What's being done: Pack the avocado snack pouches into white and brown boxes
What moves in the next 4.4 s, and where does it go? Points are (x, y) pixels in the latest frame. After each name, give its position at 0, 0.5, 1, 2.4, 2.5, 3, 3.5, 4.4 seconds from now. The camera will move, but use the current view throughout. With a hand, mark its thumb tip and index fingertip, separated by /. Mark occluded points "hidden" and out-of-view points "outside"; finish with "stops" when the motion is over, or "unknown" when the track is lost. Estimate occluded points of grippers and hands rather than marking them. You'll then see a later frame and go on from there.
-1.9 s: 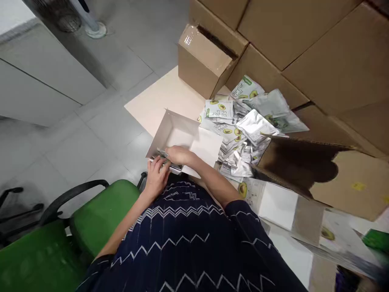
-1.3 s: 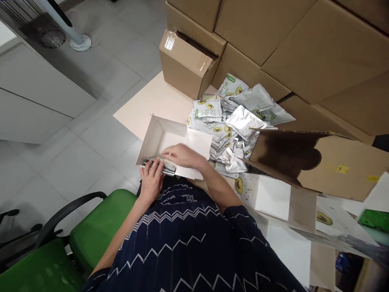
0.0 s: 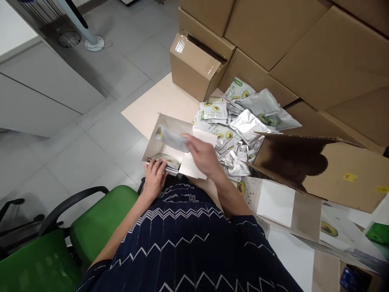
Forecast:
avocado snack pouch: (172, 139) (166, 153) (164, 156) (166, 157) (166, 157) hidden hidden hidden
avocado snack pouch: (224, 136) (224, 136) (224, 136) (176, 135) (172, 140) (166, 149) stops
left hand: (167, 172)/(167, 162) (166, 172)/(166, 161) (167, 172)/(170, 157) (168, 172)/(170, 157) (168, 172)/(171, 157) (168, 173)/(170, 157) (169, 174)/(170, 152) (169, 174)/(171, 153)
right hand: (186, 143)/(179, 136) (172, 159)/(170, 156) (170, 162)/(170, 162) (197, 140)/(189, 135) (183, 144)/(176, 143) (171, 153)/(170, 153) (172, 150)/(168, 149) (234, 139)/(233, 132)

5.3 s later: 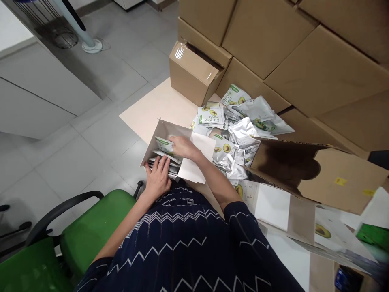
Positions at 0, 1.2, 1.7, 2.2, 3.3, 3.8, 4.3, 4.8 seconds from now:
avocado snack pouch: (165, 146) (170, 152) (170, 152) hidden hidden hidden hidden hidden
avocado snack pouch: (224, 148) (224, 148) (225, 145) (224, 145) (167, 146) (167, 149) (173, 151) hidden
avocado snack pouch: hidden hidden hidden hidden hidden (221, 147) (221, 147) (207, 144)
left hand: (167, 178)/(170, 158) (167, 176)/(170, 154) (167, 176)/(171, 154) (166, 177)/(172, 151) (166, 176)/(171, 152) (168, 174)/(168, 148) stops
right hand: (174, 146)/(169, 146) (210, 154)/(211, 144) (214, 151)/(212, 149) (218, 152)/(216, 145) (171, 147)/(170, 147) (169, 153)/(169, 155) (214, 152)/(216, 139) unknown

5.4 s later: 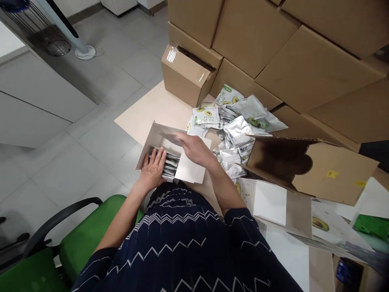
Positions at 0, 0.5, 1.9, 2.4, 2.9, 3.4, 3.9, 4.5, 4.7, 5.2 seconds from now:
avocado snack pouch: (173, 139) (165, 147) (169, 150) hidden hidden hidden hidden hidden hidden hidden
avocado snack pouch: (230, 158) (230, 158) (228, 153) (182, 132) (167, 145) (166, 147) (168, 148) hidden hidden hidden
avocado snack pouch: (206, 116) (206, 116) (206, 116) (206, 116) (206, 116) (206, 116) (206, 116) (219, 117) (230, 121) (168, 139)
right hand: (181, 141)/(170, 136) (168, 148)/(167, 149) (230, 150)/(227, 149) (209, 142)/(200, 132) (176, 146)/(172, 143) (172, 148)/(171, 150) (202, 122)/(198, 112) (228, 121)/(229, 112) (246, 135)/(251, 125) (179, 142)/(173, 136)

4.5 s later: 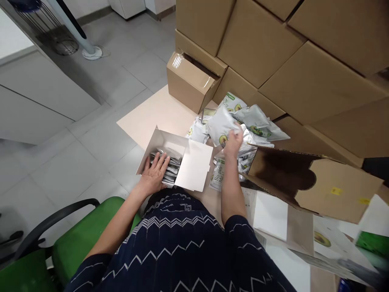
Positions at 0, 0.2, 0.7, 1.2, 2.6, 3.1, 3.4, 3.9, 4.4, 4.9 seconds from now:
avocado snack pouch: (222, 126) (234, 132) (170, 146) (166, 149) (170, 150) (170, 150) (170, 150) (170, 150) hidden hidden
avocado snack pouch: hidden hidden (240, 140) (240, 140) (240, 140) (240, 140) (236, 136) (228, 128) (168, 145) (166, 148)
right hand: (231, 131)/(232, 121) (249, 147)/(255, 137) (181, 149)/(176, 143) (170, 156)/(169, 150) unknown

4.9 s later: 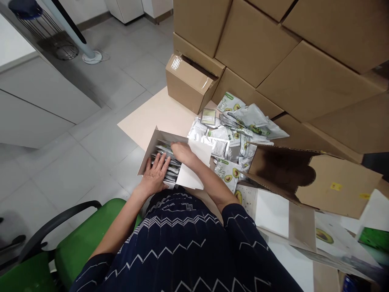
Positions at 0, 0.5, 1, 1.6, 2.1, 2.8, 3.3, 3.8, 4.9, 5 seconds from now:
white cardboard box: (171, 159) (171, 159) (171, 159) (171, 159) (171, 159) (171, 159) (171, 159) (169, 162) (167, 167) (168, 165)
avocado snack pouch: (218, 147) (216, 146) (220, 147) (174, 141) (169, 142) (169, 146) (172, 146) hidden hidden hidden
right hand: (172, 151)/(170, 149) (217, 147)/(230, 144) (223, 147)/(224, 145) (184, 145)/(179, 144) (179, 142)/(176, 143) (177, 144)/(174, 145) (193, 134)/(193, 128) (186, 148)/(181, 146) (187, 150)/(187, 142) (189, 151)/(189, 143)

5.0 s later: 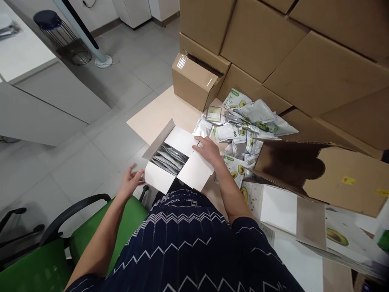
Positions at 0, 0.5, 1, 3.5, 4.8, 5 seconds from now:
white cardboard box: (174, 159) (174, 158) (179, 156) (180, 93) (185, 90) (185, 90)
brown box with yellow tape: (322, 174) (322, 174) (322, 174) (322, 174) (322, 146) (225, 125)
left hand: (144, 170)/(142, 165) (149, 157)/(148, 164) (166, 159)/(164, 156) (169, 88)/(162, 87) (212, 164)/(219, 162) (189, 162)/(204, 154)
right hand: (194, 146)/(194, 138) (193, 147)/(195, 139) (201, 146)/(195, 143) (190, 99)/(194, 104) (284, 185)/(282, 161) (267, 164)/(264, 142)

